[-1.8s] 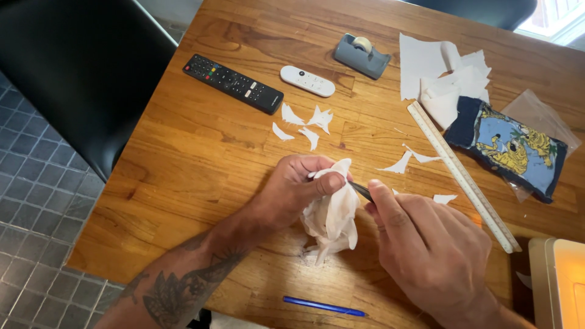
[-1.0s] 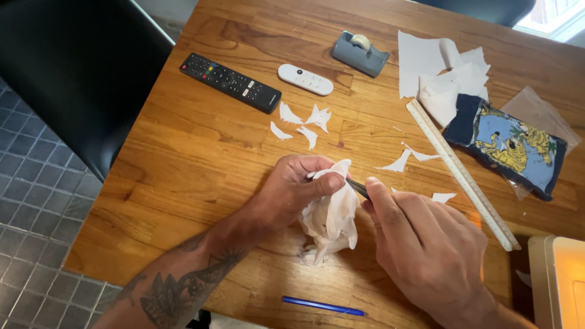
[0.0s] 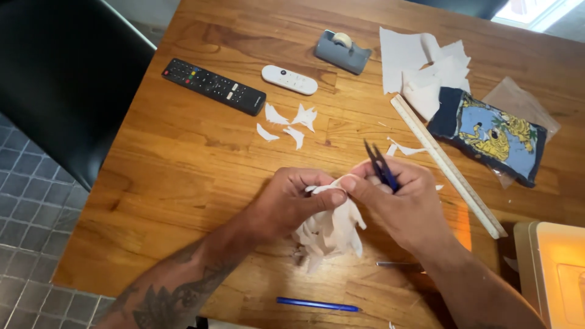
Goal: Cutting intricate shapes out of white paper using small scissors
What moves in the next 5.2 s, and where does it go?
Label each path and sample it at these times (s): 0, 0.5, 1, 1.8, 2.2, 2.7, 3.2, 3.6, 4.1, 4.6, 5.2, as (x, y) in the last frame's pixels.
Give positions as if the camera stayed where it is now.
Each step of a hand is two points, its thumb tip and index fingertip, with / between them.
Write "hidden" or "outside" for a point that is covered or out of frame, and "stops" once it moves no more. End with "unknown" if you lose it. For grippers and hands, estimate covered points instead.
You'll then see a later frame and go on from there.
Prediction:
white paper cutout with jagged edges: (329, 224) (324, 198) (324, 194) (330, 199) (327, 196) (324, 194) (327, 195) (313, 182) (320, 193) stops
small blue-handled thread snips: (382, 168) (385, 164) (386, 172) (386, 179) (386, 168) (385, 165) (387, 166) (358, 193) (354, 200) stops
left hand: (342, 197)/(336, 206) (328, 170)/(329, 169) (325, 170)/(322, 165) (338, 185)/(332, 170) (337, 175)/(335, 167) (322, 170)/(322, 170) (334, 175)/(335, 164) (314, 160)/(312, 159) (324, 170)/(316, 172) stops
right hand: (343, 181)/(350, 184) (346, 176)/(350, 172) (343, 171)/(352, 163) (347, 172)/(350, 168) (351, 169)/(349, 163) (352, 166)/(354, 165) (355, 168)/(355, 162) (343, 199)/(358, 174) (339, 203)/(352, 185) stops

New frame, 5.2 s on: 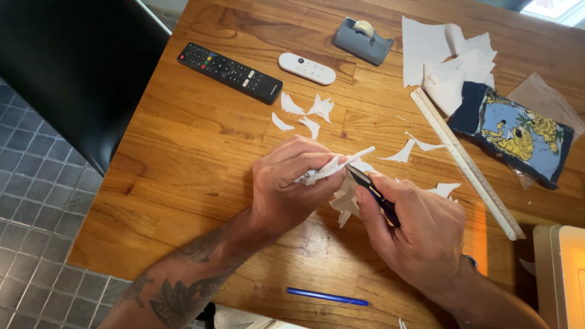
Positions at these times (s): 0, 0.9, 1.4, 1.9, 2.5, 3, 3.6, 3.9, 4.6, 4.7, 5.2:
white paper cutout with jagged edges: (344, 185) (345, 185) (349, 186) (348, 177) (350, 189) (355, 189) (356, 190) (354, 191) (353, 190) (352, 190) (358, 202)
small blue-handled thread snips: (378, 194) (375, 193) (404, 158) (402, 160) (428, 169) (437, 173) (436, 179) (436, 187) (439, 172) (433, 167) (424, 165)
left hand: (346, 159)/(339, 162) (348, 160)/(338, 166) (353, 175)/(348, 171) (341, 158)/(337, 152) (343, 166)/(341, 160) (344, 171)/(341, 159) (341, 161)/(346, 145) (350, 167)/(348, 159) (338, 159)/(337, 154) (336, 156)/(335, 152) (352, 164)/(349, 157)
right hand: (360, 194)/(376, 180) (359, 191)/(373, 184) (374, 160)/(378, 170) (379, 154)/(385, 169) (361, 175)/(407, 185) (368, 174)/(415, 186) (362, 182)/(411, 190) (363, 183)/(411, 194) (372, 175)/(419, 183) (362, 175)/(411, 180) (358, 176)/(407, 179)

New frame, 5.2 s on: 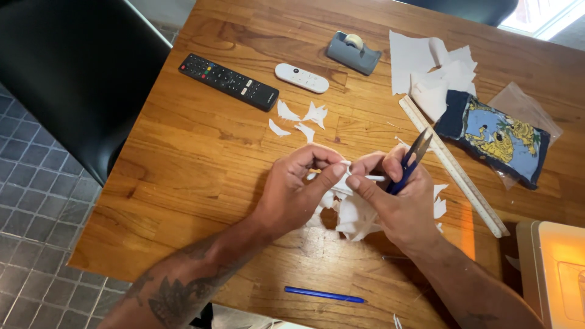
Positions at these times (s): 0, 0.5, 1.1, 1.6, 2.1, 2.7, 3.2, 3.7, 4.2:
white paper cutout with jagged edges: (349, 201) (344, 196) (347, 205) (346, 199) (345, 215) (348, 199) (340, 213) (340, 210) (338, 206)
small blue-handled thread snips: (409, 164) (405, 153) (421, 160) (408, 158) (409, 178) (433, 149) (422, 176) (423, 179) (418, 198)
left hand: (343, 166)/(341, 159) (339, 159)/(340, 155) (351, 184)/(346, 170) (332, 167)/(326, 144) (340, 171)/(344, 178) (340, 162)/(336, 164) (349, 182)/(350, 172) (341, 175)/(343, 166) (336, 169)/(329, 162)
right hand: (349, 176)/(394, 178) (352, 170)/(389, 164) (356, 170)/(399, 172) (352, 171)/(395, 168) (343, 182)/(391, 187) (370, 157)/(409, 164) (348, 174)/(396, 191) (349, 176)/(398, 190) (359, 180)/(402, 198)

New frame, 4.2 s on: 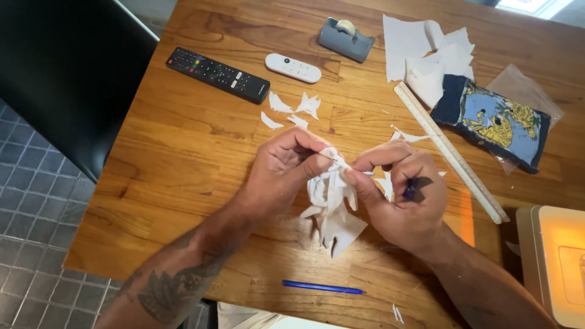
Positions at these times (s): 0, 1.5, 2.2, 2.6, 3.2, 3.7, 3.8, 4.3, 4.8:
small blue-handled thread snips: (414, 188) (384, 177) (392, 178) (388, 177) (369, 170) (355, 174) (353, 172) (349, 170) (345, 170)
left hand: (329, 161)/(322, 154) (326, 155)/(323, 150) (326, 170)/(320, 143) (322, 165)/(319, 145) (319, 162)/(329, 163) (325, 170)/(335, 160) (326, 170)/(335, 161) (330, 171)/(336, 157) (328, 169)/(334, 155)
right hand: (352, 172)/(397, 189) (341, 180)/(375, 179) (339, 207)/(384, 181) (373, 188)/(379, 156) (371, 169)/(370, 154) (360, 178)/(360, 163) (360, 177)/(358, 163) (359, 170)/(353, 164) (356, 171)/(349, 164)

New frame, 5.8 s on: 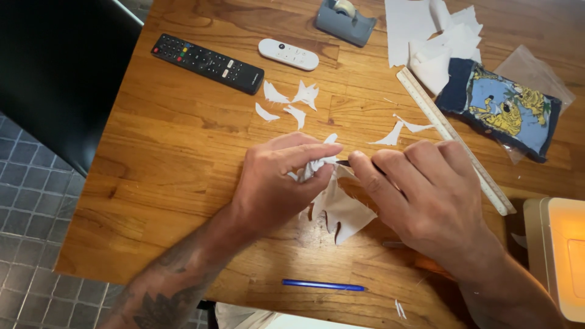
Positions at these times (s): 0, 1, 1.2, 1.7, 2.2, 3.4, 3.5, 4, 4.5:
white paper cutout with jagged edges: (333, 192) (333, 191) (333, 191) (334, 189) (336, 190) (336, 195) (339, 192) (336, 174) (332, 175)
small blue-handled thread snips: (349, 164) (349, 160) (350, 160) (390, 150) (384, 153) (376, 162) (376, 159) (372, 164) (370, 186)
left hand: (329, 159)/(341, 149) (326, 156)/(339, 145) (327, 156)/(340, 145) (328, 160)/(336, 136) (331, 160)/(333, 130) (341, 168)/(336, 165) (344, 164)/(336, 158) (329, 152)/(323, 145) (328, 160)/(322, 151)
right hand: (356, 168)/(356, 157) (346, 175)/(355, 151) (353, 168)/(355, 153) (353, 164)/(366, 138) (351, 154)/(355, 156) (376, 150)/(359, 141) (373, 149)/(363, 141) (373, 182)/(368, 153) (358, 193)/(364, 172)

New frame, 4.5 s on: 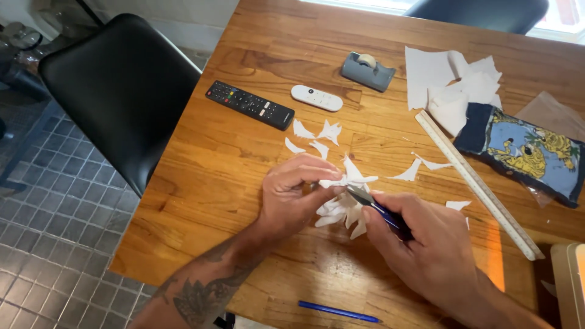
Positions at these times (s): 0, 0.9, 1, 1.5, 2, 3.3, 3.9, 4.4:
white paper cutout with jagged edges: (346, 199) (349, 205) (348, 206) (346, 208) (352, 211) (354, 207) (352, 209) (350, 211)
small blue-handled thread snips: (381, 212) (391, 204) (377, 197) (376, 196) (392, 202) (401, 195) (380, 206) (376, 205)
left hand: (343, 186)/(338, 178) (346, 191)/(344, 187) (347, 193)/(344, 189) (349, 196)/(345, 192) (352, 196)/(337, 198) (350, 196)/(351, 187) (354, 200)/(351, 193) (355, 204)/(351, 195)
right hand: (370, 217)/(376, 199) (381, 204)/(383, 215) (383, 198)/(377, 212) (387, 199)/(377, 207) (386, 201)/(379, 202) (374, 200)/(383, 182) (395, 205)/(389, 239) (388, 209)/(391, 238)

